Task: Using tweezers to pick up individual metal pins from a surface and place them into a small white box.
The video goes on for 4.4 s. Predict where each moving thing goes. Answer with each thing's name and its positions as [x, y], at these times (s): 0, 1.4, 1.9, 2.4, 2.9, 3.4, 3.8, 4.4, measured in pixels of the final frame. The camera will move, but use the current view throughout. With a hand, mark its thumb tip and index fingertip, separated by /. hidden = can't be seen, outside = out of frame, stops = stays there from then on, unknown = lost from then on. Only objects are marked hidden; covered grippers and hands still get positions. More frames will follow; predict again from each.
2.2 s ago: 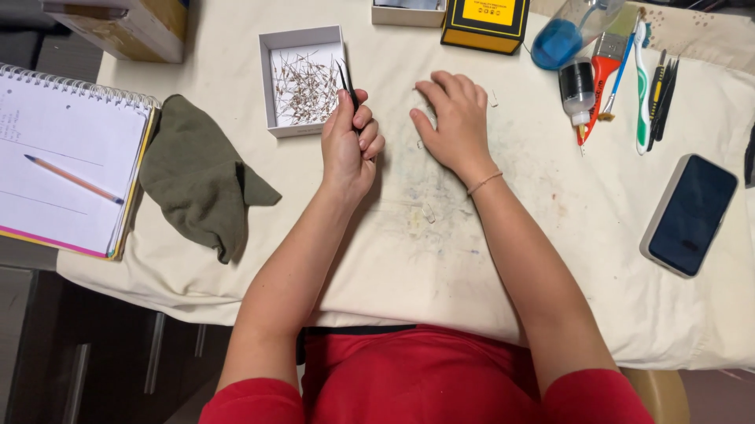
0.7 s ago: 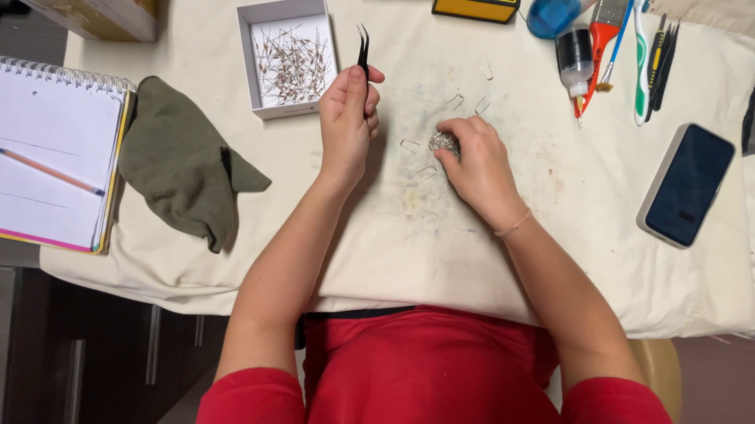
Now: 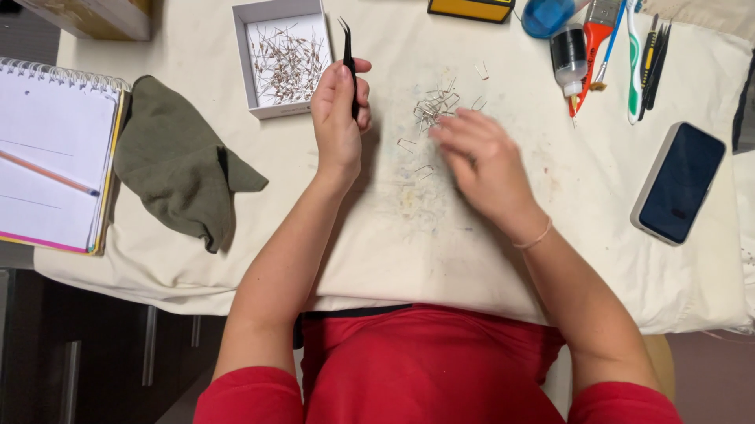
black curved tweezers: [349, 64] [301, 42] [302, 41] [314, 81] [422, 105] [391, 108] [401, 144] [424, 129]
thin metal pin: hidden hidden hidden hidden hidden [470, 105] [430, 132] [457, 118]
left hand: [344, 68]/[368, 70] [243, 86]/[230, 48] [245, 84]/[235, 46] [248, 84]/[237, 45] [420, 119]/[424, 95] [406, 108]/[407, 104] [431, 141]/[430, 137] [426, 132]/[432, 124]
right hand: [447, 146]/[431, 131] [295, 43]/[297, 38] [306, 47]/[304, 41] [308, 81]/[312, 80] [487, 67]/[495, 55] [467, 105]/[476, 96] [438, 135]/[439, 129] [481, 115]/[479, 112]

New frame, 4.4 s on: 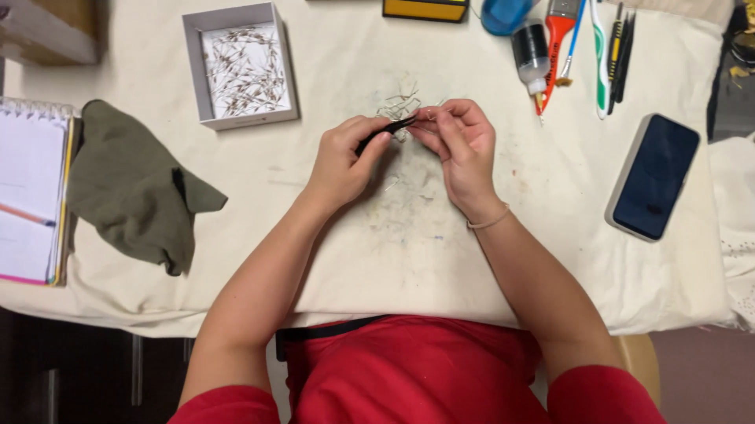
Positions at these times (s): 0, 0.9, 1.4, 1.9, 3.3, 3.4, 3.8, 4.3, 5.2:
black curved tweezers: [385, 131] [390, 131] [392, 131] [390, 128] [388, 133] [388, 133] [282, 73] [263, 79] [373, 100]
thin metal pin: [418, 118] [423, 119] [422, 123] [420, 122] [414, 129] [415, 130] [268, 30] hidden hidden
left hand: [386, 133]/[393, 125] [384, 134]/[393, 126] [384, 135]/[393, 130] [385, 132]/[391, 128] [383, 136]/[389, 135] [383, 136]/[389, 136] [280, 77]/[294, 73] [255, 78]/[274, 64] [369, 109]/[380, 104]
right hand: [442, 113]/[441, 110] [422, 119]/[427, 115] [422, 123]/[425, 124] [416, 129]/[420, 134] [418, 128]/[421, 117] [419, 128]/[421, 116] [436, 119]/[439, 97] [433, 130]/[439, 116] [441, 117]/[438, 108]

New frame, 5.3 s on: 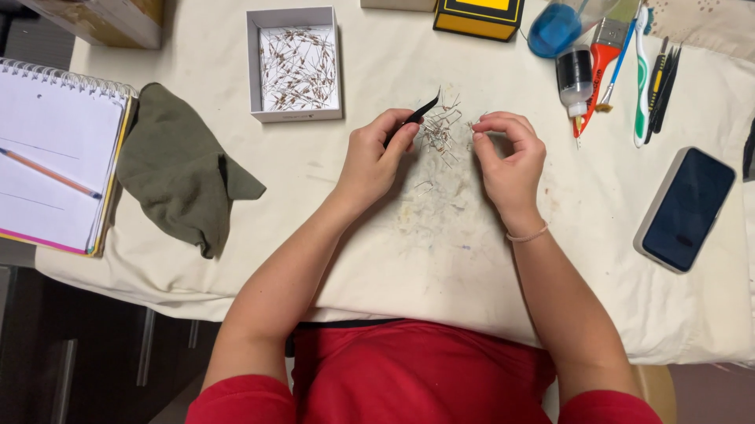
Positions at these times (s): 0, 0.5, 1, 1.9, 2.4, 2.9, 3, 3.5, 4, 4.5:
black curved tweezers: [416, 115] [415, 125] [417, 125] [433, 145] stops
left hand: [412, 124]/[421, 121] [413, 134]/[413, 121] [415, 135]/[415, 122] [429, 151]/[433, 140] [427, 148]/[432, 138] [426, 149]/[432, 146] stops
right hand: [479, 133]/[476, 127] [490, 133]/[479, 109] [491, 132]/[483, 115] [476, 136]/[476, 131] [475, 140]/[475, 135] [475, 139]/[476, 136] [478, 135]/[480, 131] [480, 133]/[480, 131] [474, 136]/[474, 133] [464, 136]/[477, 127]

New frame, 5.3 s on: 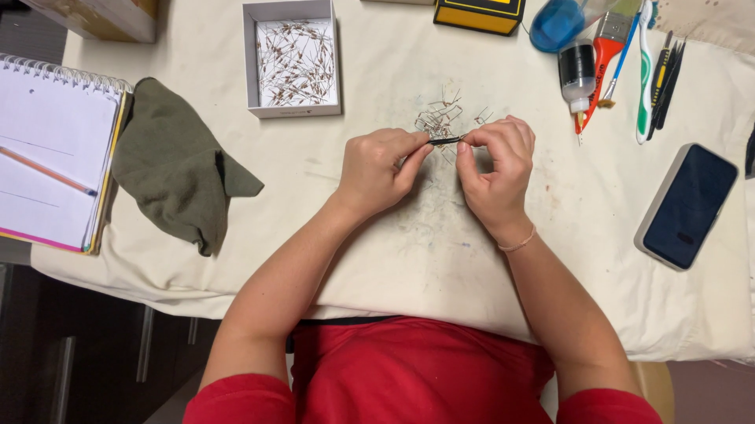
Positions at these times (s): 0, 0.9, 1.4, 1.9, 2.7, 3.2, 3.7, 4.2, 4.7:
black curved tweezers: [431, 143] [428, 141] [430, 145] [433, 148] [427, 137] [352, 79] [313, 74] [425, 133] [440, 151]
thin metal pin: [462, 138] [455, 138] [456, 142] [463, 141] [460, 129] [357, 48] hidden hidden hidden
thin metal pin: hidden hidden hidden hidden hidden hidden [456, 149] [481, 124] [484, 137]
left hand: [425, 146]/[433, 142] [423, 143]/[426, 142] [422, 149]/[424, 147] [424, 152]/[426, 149] [421, 142]/[427, 139] [349, 88]/[365, 87] [306, 71]/[325, 65] [430, 139]/[435, 129] [441, 159]/[448, 146]
right hand: [460, 140]/[464, 145] [470, 135]/[468, 116] [448, 143]/[458, 136] [468, 133]/[470, 139] [463, 134]/[464, 128] [466, 134]/[468, 132] [460, 144]/[462, 150] [489, 120]/[497, 112] [495, 121]/[500, 119]

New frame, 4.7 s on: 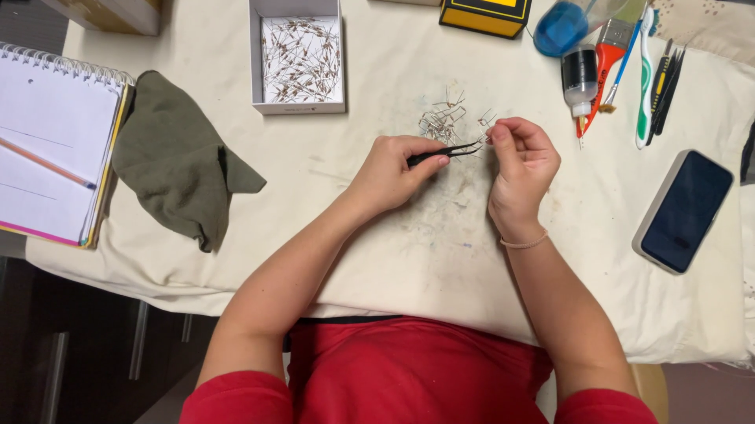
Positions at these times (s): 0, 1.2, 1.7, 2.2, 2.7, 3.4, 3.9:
black curved tweezers: [444, 152] [438, 143] [435, 137] [433, 139] [433, 146] [429, 140] [344, 65]
thin metal pin: [487, 139] [468, 139] [464, 131] [462, 135] [458, 144] [459, 137] [340, 21]
left hand: [444, 160]/[451, 147] [432, 148]/[441, 142] [429, 142]/[434, 137] [429, 143]/[433, 140] [432, 149]/[435, 149] [425, 143]/[432, 142] [344, 74]/[357, 74]
right hand: [498, 124]/[503, 122] [466, 140]/[467, 144] [461, 144]/[458, 150] [469, 141]/[463, 133] [462, 143]/[458, 129] [460, 143]/[467, 118] [462, 141]/[465, 128]

